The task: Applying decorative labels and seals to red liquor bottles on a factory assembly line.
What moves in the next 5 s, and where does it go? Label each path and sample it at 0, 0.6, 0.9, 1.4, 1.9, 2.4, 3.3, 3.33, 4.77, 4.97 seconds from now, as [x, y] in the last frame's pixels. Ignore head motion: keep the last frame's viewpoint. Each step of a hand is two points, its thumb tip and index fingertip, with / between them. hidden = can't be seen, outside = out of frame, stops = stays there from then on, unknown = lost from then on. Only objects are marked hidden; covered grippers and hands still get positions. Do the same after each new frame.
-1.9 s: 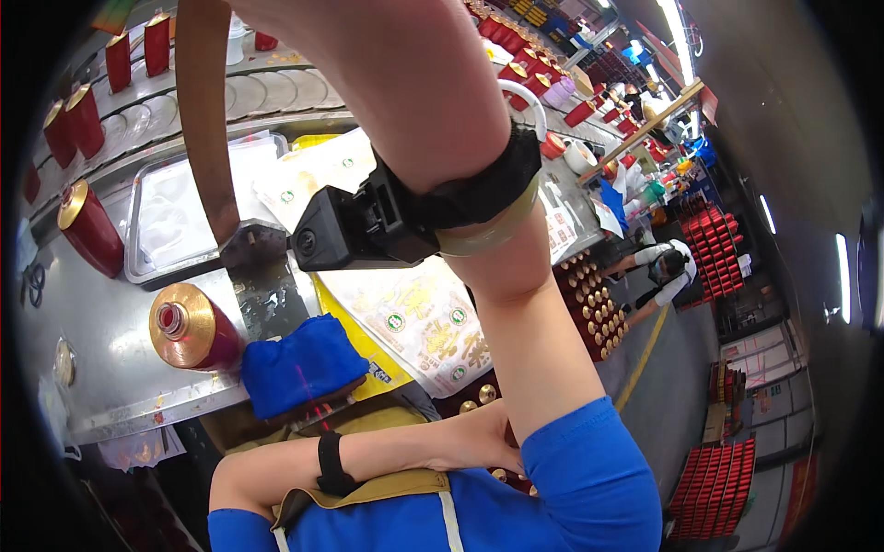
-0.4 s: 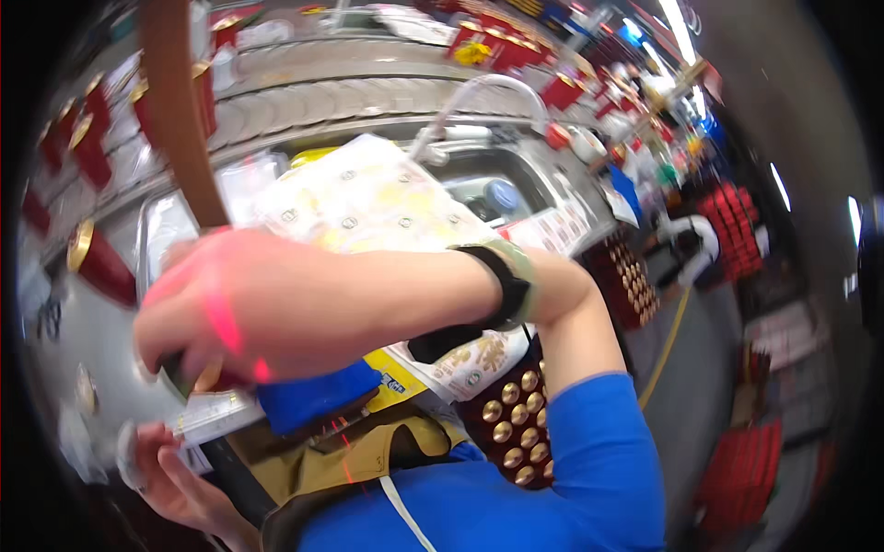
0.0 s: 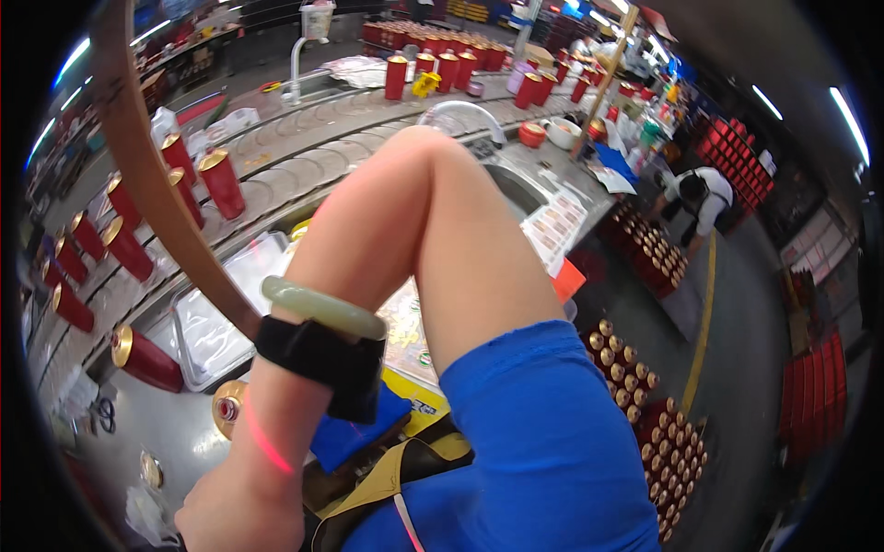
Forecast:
red bottle with gold shoulder: [229, 410] [229, 410] [229, 410] [229, 410] [229, 410] [229, 410] [263, 402] [264, 402] [246, 424] [236, 417]
left hand: [186, 464]/[173, 444] [237, 499]/[230, 479] [253, 506]/[249, 486] [264, 528]/[272, 509] [375, 464]/[384, 437] [386, 472]/[385, 443] [299, 397]/[241, 403] [303, 397]/[242, 400] [257, 437]/[234, 421] [260, 425]/[230, 410]

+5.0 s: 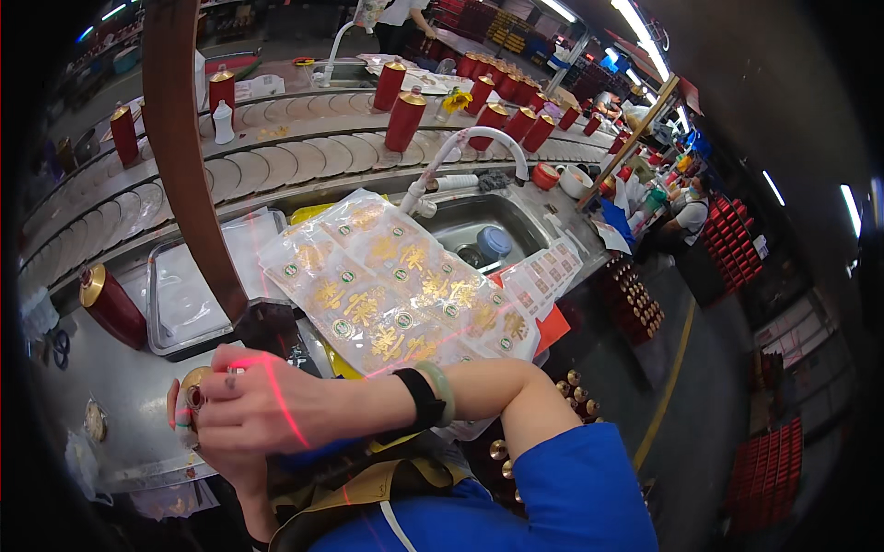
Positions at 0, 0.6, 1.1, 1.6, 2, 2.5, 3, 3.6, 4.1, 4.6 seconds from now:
red bottle with gold shoulder: [196, 395] [200, 398] [197, 389] [203, 398] [208, 396] [223, 390] [230, 393] stops
dark green scraper card: hidden hidden hidden hidden hidden [217, 409] [220, 413] [230, 407] [228, 406] [276, 433]
left hand: [221, 409]/[192, 386] [208, 409]/[191, 387] [227, 412]/[199, 385] [201, 414]/[193, 388] [180, 415]/[187, 386] [252, 395]/[188, 385] [257, 404]/[191, 382] [265, 410]/[200, 375] stops
right hand: [244, 453]/[238, 442] [241, 447]/[234, 437] [233, 450]/[229, 439] [241, 456]/[237, 446] [242, 444]/[238, 433] [257, 425]/[244, 419] [255, 416]/[237, 417] [263, 422]/[249, 424] [265, 405]/[243, 413] [296, 411]/[278, 418]

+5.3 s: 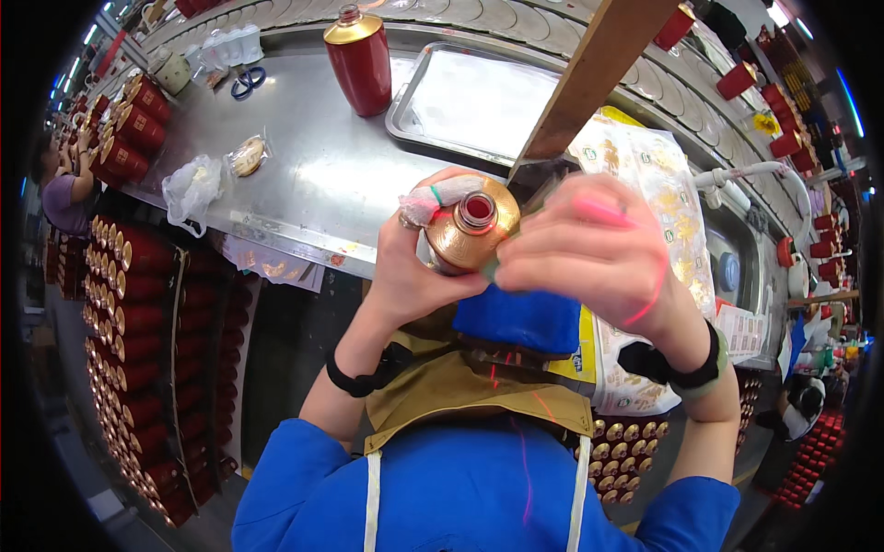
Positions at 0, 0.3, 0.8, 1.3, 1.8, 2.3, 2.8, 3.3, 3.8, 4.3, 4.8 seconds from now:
red bottle with gold shoulder: [470, 226] [473, 227] [478, 230] [461, 223] [444, 210] [459, 214] [476, 227] stops
dark green scraper card: [493, 268] [544, 252] [515, 148] [490, 129] [780, 123] [752, 64] [493, 305] [515, 236] [520, 270] [542, 175] [532, 176]
left hand: [496, 271]/[469, 178] [506, 275]/[469, 179] [513, 269]/[473, 190] [501, 262]/[475, 208] [466, 238]/[433, 179] [495, 258]/[444, 172] [497, 261]/[459, 186] [495, 270]/[468, 186] [500, 266]/[459, 187] [503, 259]/[455, 191] [496, 274]/[449, 185]
right hand: [537, 299]/[522, 279] [554, 266]/[547, 242] [516, 156]/[501, 130] [499, 139]/[469, 108] [775, 118]/[771, 100] [744, 58]/[745, 34] [531, 307]/[516, 293] [550, 268]/[531, 262] [534, 285]/[528, 270] [541, 166]/[539, 152] [533, 166]/[525, 147]

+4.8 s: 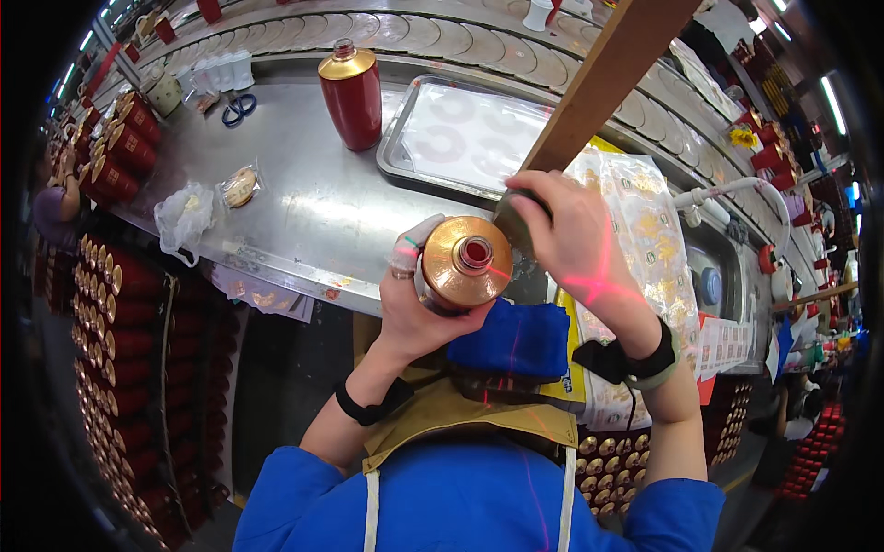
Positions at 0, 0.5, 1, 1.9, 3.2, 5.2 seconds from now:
red bottle with gold shoulder: [463, 266] [471, 243] [540, 323] [528, 314] [525, 297] [501, 294]
left hand: [485, 307]/[439, 225] [496, 294]/[457, 212] [551, 305]/[533, 282] [538, 295]/[514, 256] [514, 269]/[502, 236] [511, 297]/[480, 234]
right hand: [517, 206]/[510, 188] [580, 300]/[581, 280] [538, 343]/[578, 284] [526, 356]/[565, 293] [519, 376]/[556, 298] [672, 239]/[672, 244]

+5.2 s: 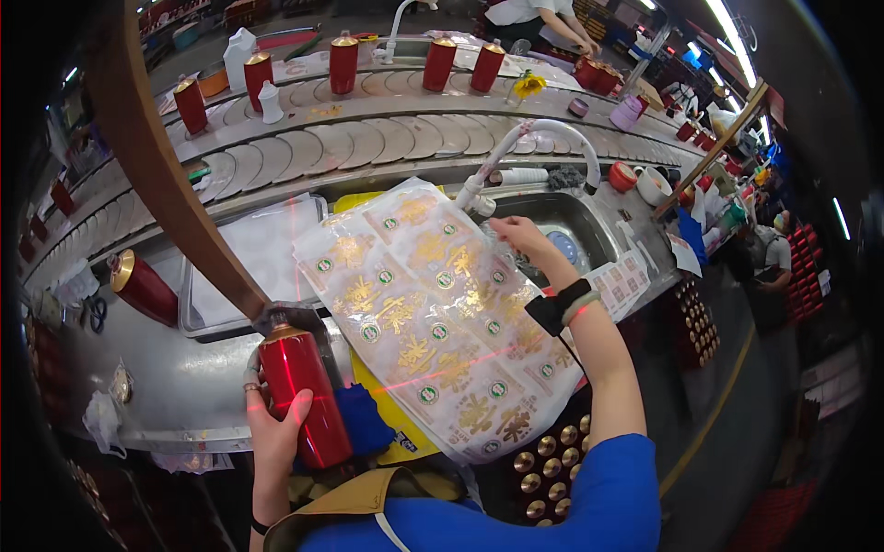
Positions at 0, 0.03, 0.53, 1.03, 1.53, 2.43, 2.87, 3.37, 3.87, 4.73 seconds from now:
clear decal with gold characters: [495, 273] [495, 273] [495, 273] [495, 273] [496, 270] [514, 288] [515, 254] [528, 226] [512, 240] [533, 266]
clear decal with gold characters: hidden hidden hidden hidden [482, 241] [496, 267] [505, 239] [531, 200] [509, 231] [525, 251]
left hand: [307, 391]/[265, 348] [308, 391]/[265, 348] [310, 386]/[269, 343] [315, 384]/[270, 340] [324, 429]/[264, 367] [328, 425]/[273, 369] [329, 425]/[274, 369] [325, 419]/[277, 374] [321, 416]/[279, 379] [320, 419]/[281, 385]
right hand: [497, 228]/[503, 230] [484, 230]/[496, 230] [472, 246]/[498, 230] [501, 228]/[510, 227] [491, 225]/[490, 221] [502, 273]/[503, 253] [517, 255]/[519, 240] [540, 220]/[547, 214] [521, 257]/[527, 252] [515, 266]/[525, 256]

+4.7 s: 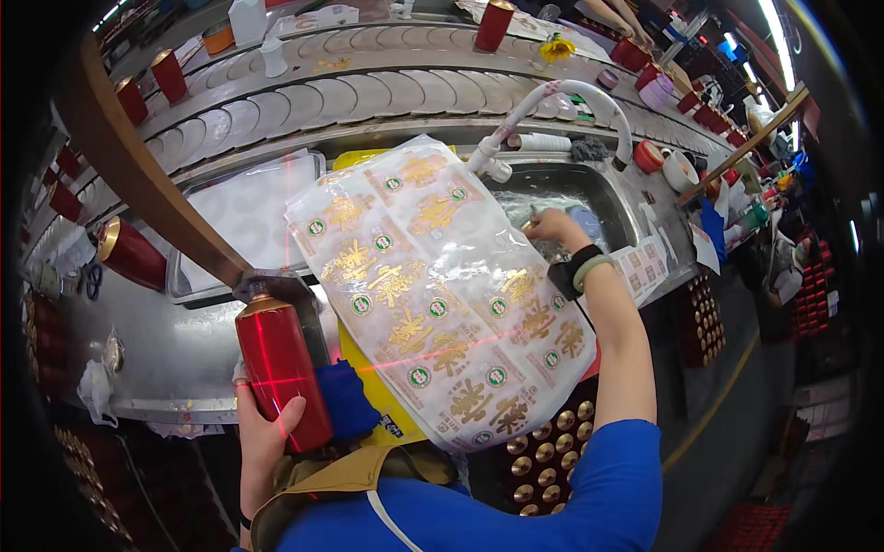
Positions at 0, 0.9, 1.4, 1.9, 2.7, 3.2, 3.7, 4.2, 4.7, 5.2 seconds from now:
red bottle with gold shoulder: [282, 370] [280, 368] [280, 366] [281, 366] [273, 335] stops
dark green scraper card: hidden hidden hidden hidden [579, 203] [560, 212] [569, 221] [495, 275] [441, 312] [420, 347]
clear decal with gold characters: [539, 240] [543, 230] [555, 238] [559, 230] [533, 259] [496, 280] [460, 301] [429, 305] [367, 318] [327, 384]
clear decal with gold characters: [532, 224] [537, 217] [547, 221] [557, 217] [496, 247] [476, 280] [484, 292] [487, 238] [366, 302] [366, 302]
left hand: [300, 399]/[263, 360] [298, 395]/[264, 356] [297, 392]/[263, 352] [298, 390]/[261, 349] [478, 276]/[462, 230] [460, 279]/[444, 216] [462, 292]/[437, 250] [416, 281]/[409, 231] [319, 318]/[337, 258] [302, 405]/[296, 384]
right hand: [520, 239]/[531, 228] [532, 223]/[538, 218] [533, 223]/[544, 232] [557, 208]/[559, 206] [523, 210]/[510, 194] [500, 225]/[487, 205] [497, 229]/[489, 205] [482, 226]/[482, 214] [408, 256]/[393, 288] [368, 357]/[348, 295]

